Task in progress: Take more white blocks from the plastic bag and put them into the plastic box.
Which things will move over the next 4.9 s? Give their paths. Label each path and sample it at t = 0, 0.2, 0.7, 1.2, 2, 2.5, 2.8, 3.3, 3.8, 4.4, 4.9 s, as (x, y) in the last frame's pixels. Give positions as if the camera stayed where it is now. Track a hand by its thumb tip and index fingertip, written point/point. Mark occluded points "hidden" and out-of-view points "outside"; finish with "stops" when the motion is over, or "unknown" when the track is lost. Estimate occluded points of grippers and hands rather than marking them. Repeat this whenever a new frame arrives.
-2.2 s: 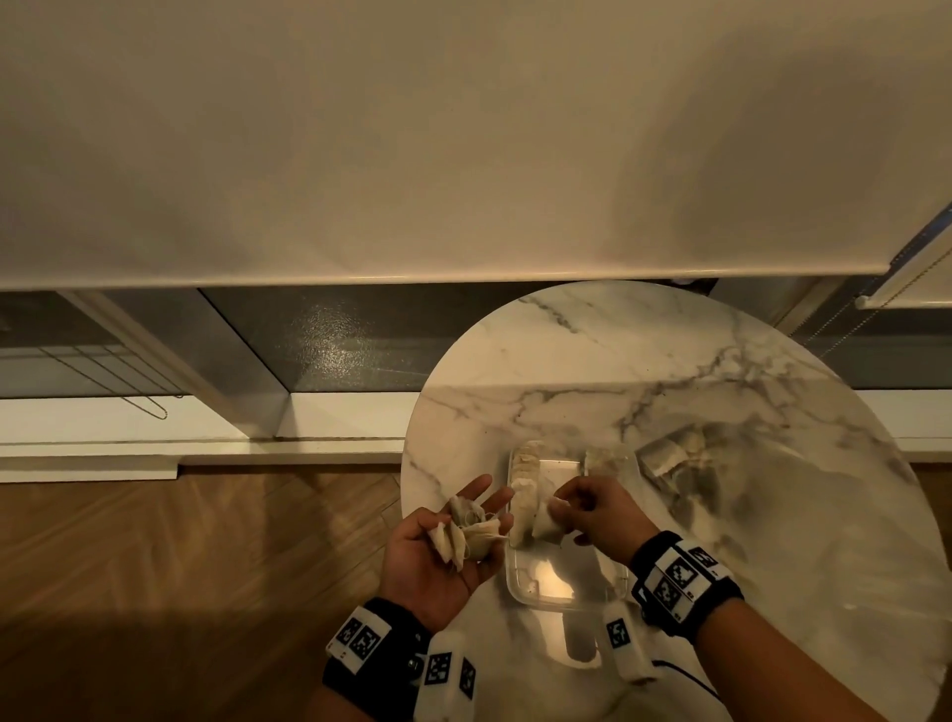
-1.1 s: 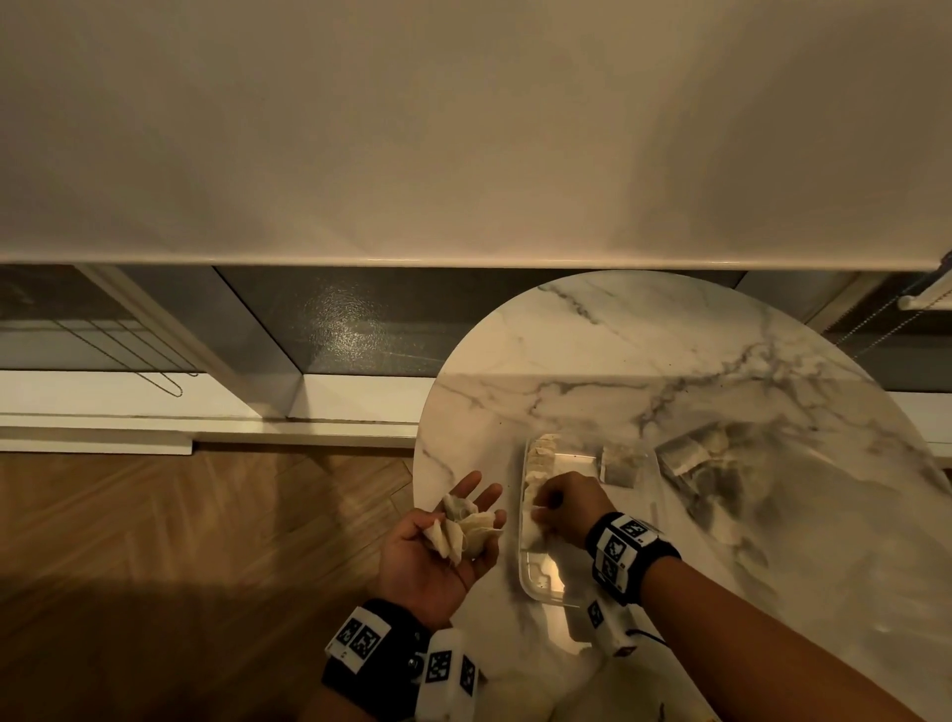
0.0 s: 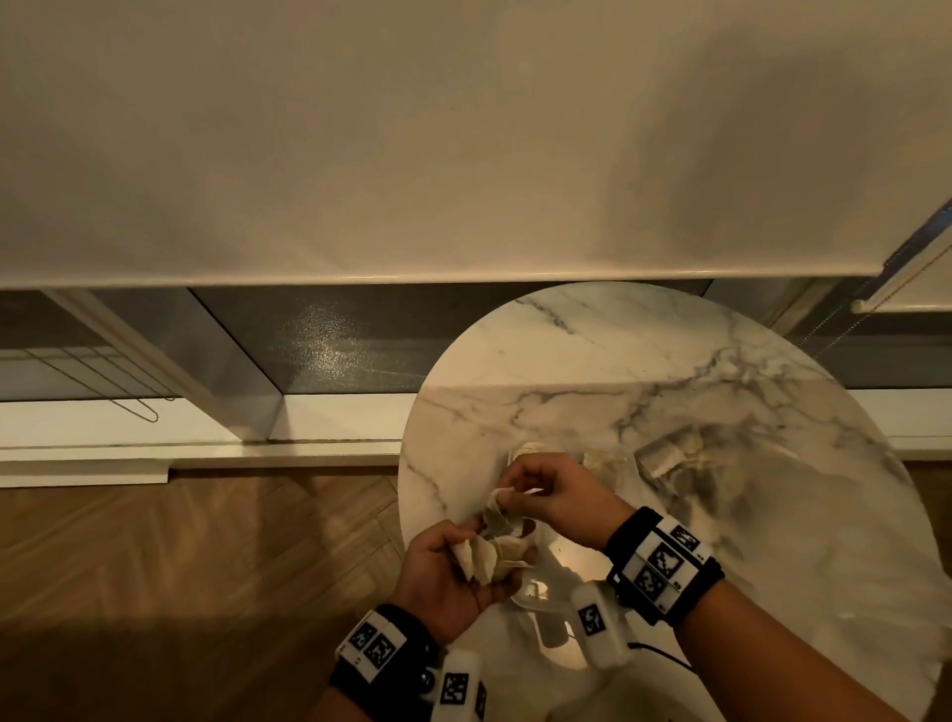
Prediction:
white block: (500, 514) (515, 493) (540, 479) (546, 472) (551, 538) (533, 572) (524, 555) stops
white block: hidden hidden (518, 530) (470, 511) (405, 498) (416, 508) stops
white block: (472, 558) (476, 563) (485, 567) (447, 545) (390, 534) (400, 542) (401, 547) stops
left hand: (471, 537)/(512, 514) (477, 540)/(520, 518) (484, 541)/(523, 521) (460, 517)/(473, 518) (397, 505)/(413, 499) (407, 512)/(422, 509) (407, 518)/(422, 516) stops
right hand: (498, 496)/(500, 497) (516, 473)/(516, 474) (540, 457)/(532, 450) (541, 497)/(549, 451) (554, 528)/(554, 506) (535, 553)/(531, 549) (520, 545)/(521, 532) (525, 543)/(536, 529) (522, 550)/(532, 530) (534, 551)/(535, 537) (520, 546)/(536, 527)

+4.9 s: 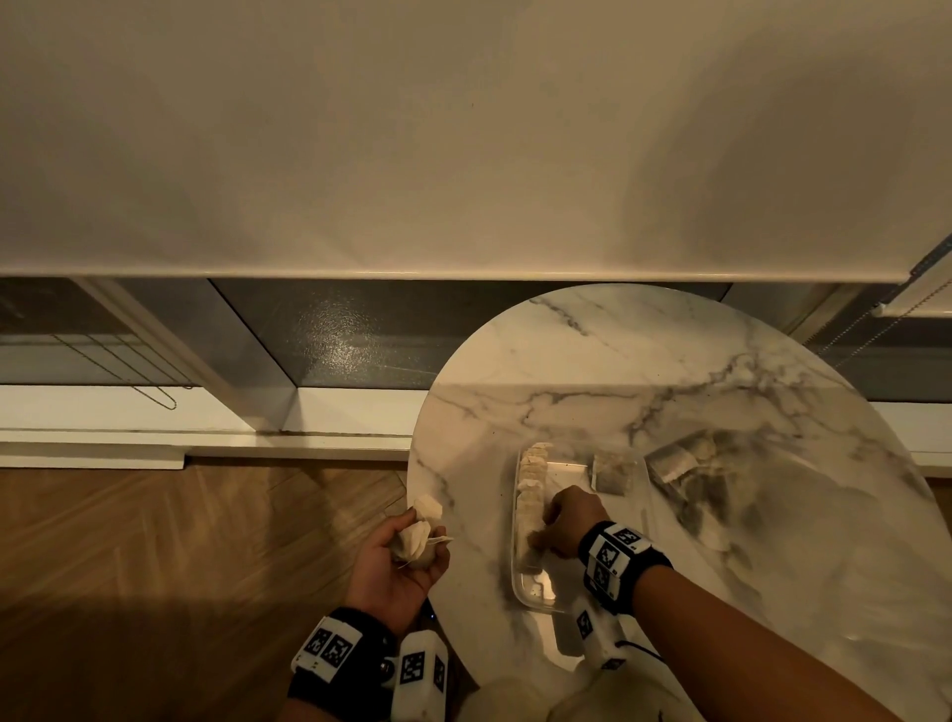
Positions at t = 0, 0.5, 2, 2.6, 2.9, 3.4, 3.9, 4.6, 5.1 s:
white block: (530, 554) (529, 550) (528, 534) hidden hidden hidden hidden hidden hidden
white block: (428, 508) (425, 510) (447, 508) (488, 508) (519, 493) (549, 535) (532, 548) (527, 542) (528, 539)
white block: (414, 542) (410, 544) (431, 541) (469, 542) (461, 542) (439, 539) (423, 543) stops
left hand: (420, 513)/(435, 511) (417, 515)/(432, 514) (437, 513)/(450, 512) (475, 513)/(493, 506) (468, 514)/(483, 510) (448, 510)/(460, 505) (428, 516)/(441, 507) stops
right hand: (527, 545)/(544, 527) (527, 565)/(542, 529) (526, 514)/(538, 519) (499, 510)/(506, 512) (534, 491)/(538, 491) (553, 521)/(552, 519) (542, 538)/(539, 535) (530, 536)/(545, 523) (523, 570)/(537, 542)

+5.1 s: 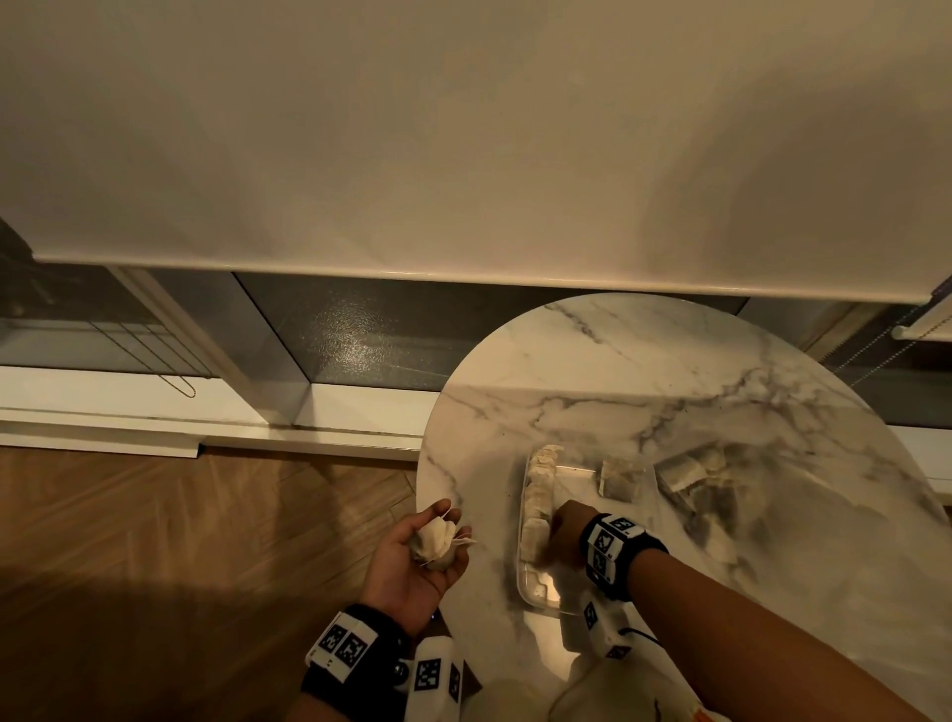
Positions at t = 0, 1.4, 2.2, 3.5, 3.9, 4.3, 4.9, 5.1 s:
white block: hidden (514, 551) (546, 542) (532, 550) stops
white block: hidden hidden (502, 530) (448, 512) (450, 513) (460, 513) stops
white block: (434, 542) (481, 540) (476, 551) (428, 535) (429, 538) (438, 538) stops
left hand: (440, 514)/(453, 506) (492, 516)/(506, 514) (491, 523)/(497, 517) (440, 507)/(444, 500) (442, 512)/(446, 504) (451, 510)/(455, 502) stops
right hand: (527, 571)/(543, 544) (522, 548)/(534, 550) (549, 538)/(549, 528) (537, 546)/(540, 536) (538, 549)/(547, 538) (522, 572)/(548, 554) (529, 577)/(545, 551) (534, 552)/(543, 526)

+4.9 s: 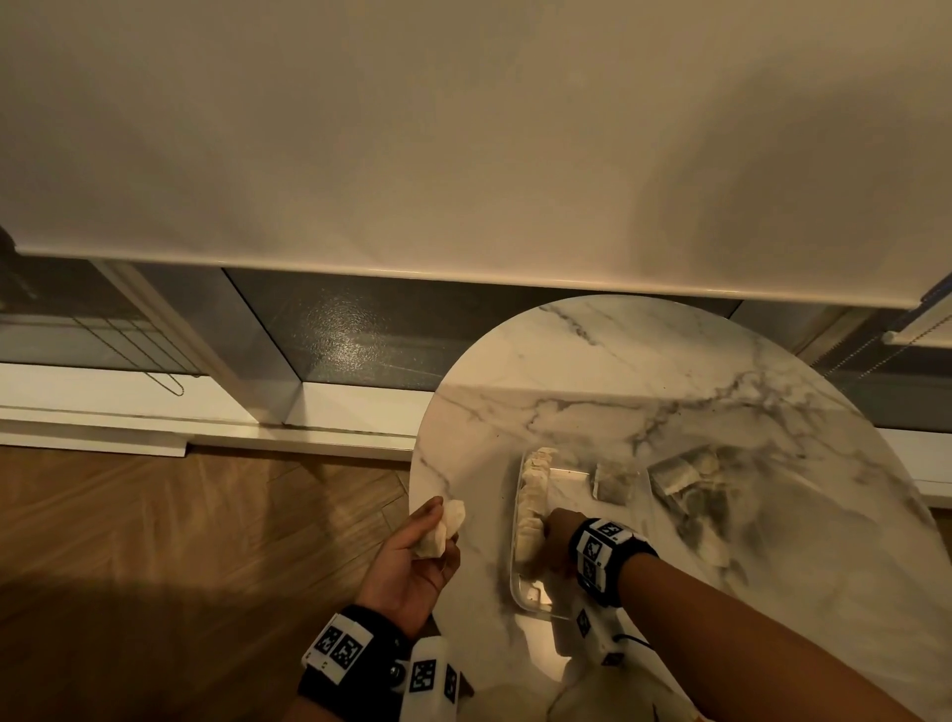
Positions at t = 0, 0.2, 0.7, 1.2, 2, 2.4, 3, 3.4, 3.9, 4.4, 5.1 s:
white block: (454, 514) (454, 512) (461, 508) (465, 510) (519, 508) (542, 523) (528, 558) (525, 557) (526, 569) hidden hidden
white block: (431, 540) (431, 538) (439, 533) (442, 533) (495, 547) (471, 546) (461, 533) (464, 536) (481, 537) (527, 532) (528, 578)
left hand: (444, 511)/(449, 504) (445, 510)/(450, 503) (451, 506)/(456, 498) (455, 507)/(458, 499) (503, 520)/(516, 505) (479, 534)/(483, 520) (463, 534)/(455, 525) (465, 540)/(463, 530) (475, 538)/(476, 530) (500, 544)/(500, 535) (498, 574)/(496, 557)
right hand: (523, 581)/(539, 554) (528, 555)/(537, 529) (522, 491)/(537, 505) (535, 476)/(553, 491) (532, 513)/(536, 514) (555, 525)/(558, 519) (542, 563)/(536, 555) (542, 558)/(537, 551) (512, 518)/(517, 519) (538, 517)/(542, 519) (529, 575)/(546, 550)

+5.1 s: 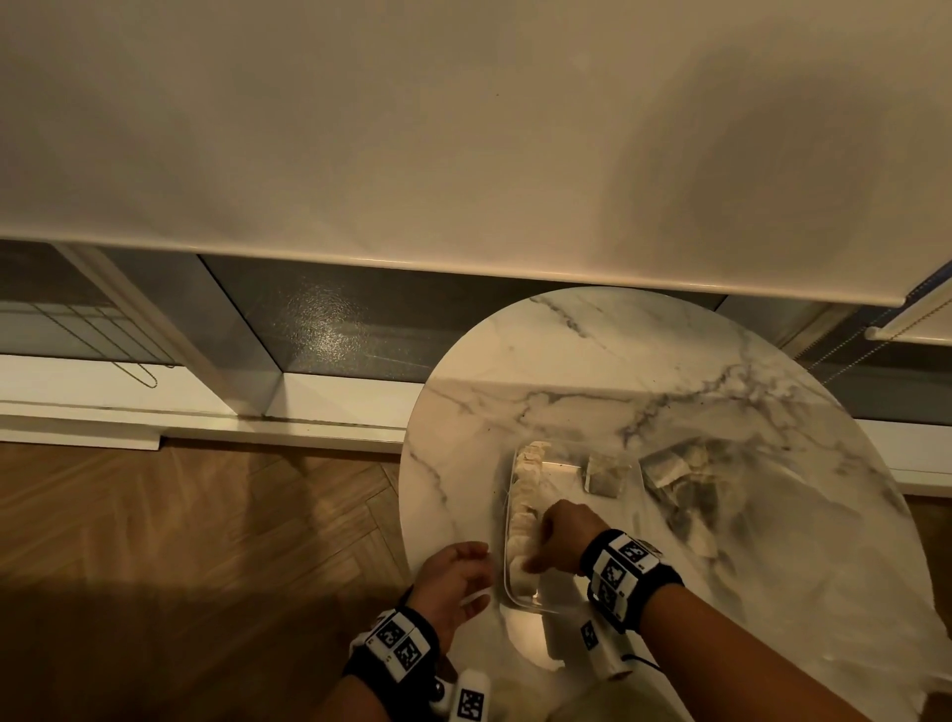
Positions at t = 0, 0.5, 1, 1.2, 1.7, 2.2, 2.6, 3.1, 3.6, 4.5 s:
left hand: (492, 570)/(489, 552) (513, 584)/(502, 557) (513, 584)/(502, 555) (510, 585)/(501, 555) (510, 586)/(502, 554) (509, 588)/(502, 554) (510, 585)/(501, 554) (511, 585)/(502, 554) (511, 587)/(503, 556) (658, 569)/(659, 555)
right hand: (523, 571)/(539, 545) (525, 587)/(536, 563) (514, 596)/(530, 569) (505, 584)/(518, 552) (529, 563)/(537, 541) (521, 562)/(531, 540) (532, 533)/(527, 524) (533, 526)/(533, 526) (525, 567)/(538, 546) (802, 561)/(791, 558)

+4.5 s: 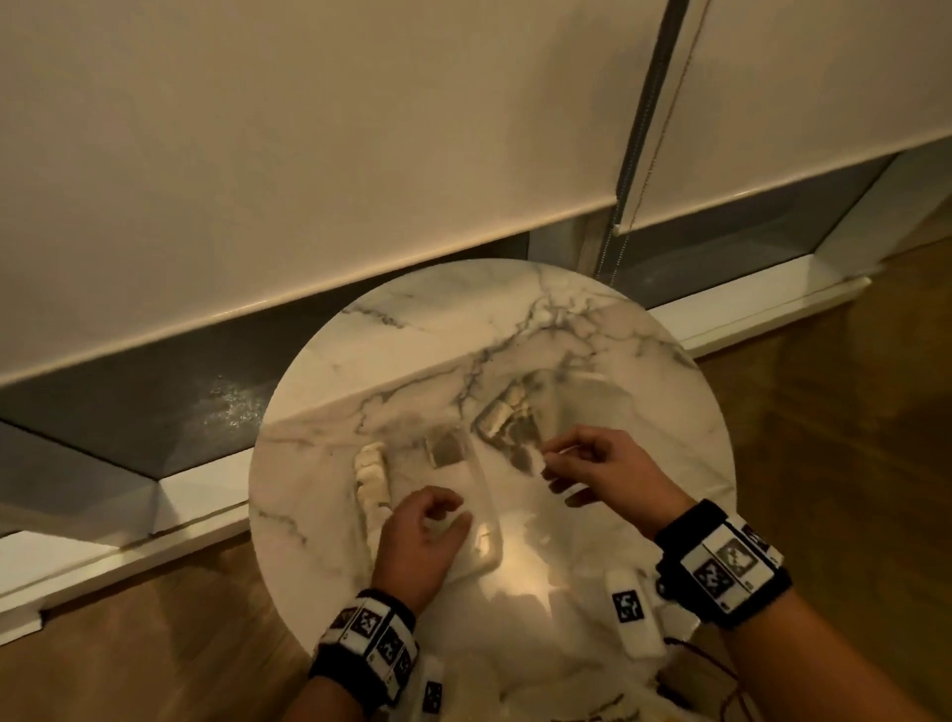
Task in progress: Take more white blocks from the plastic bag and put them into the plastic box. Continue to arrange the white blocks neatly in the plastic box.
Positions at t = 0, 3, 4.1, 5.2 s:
clear plastic bag: (583, 435) (596, 418) (669, 476) (636, 434)
handful of white blocks: hidden hidden (733, 341) (461, 501)
left hand: (469, 516)/(463, 505) (631, 443)/(622, 449) (588, 399)/(609, 418) (440, 461)/(487, 453)
right hand: (548, 458)/(545, 458) (571, 434)/(569, 412) (734, 360)/(697, 347) (459, 528)/(441, 515)

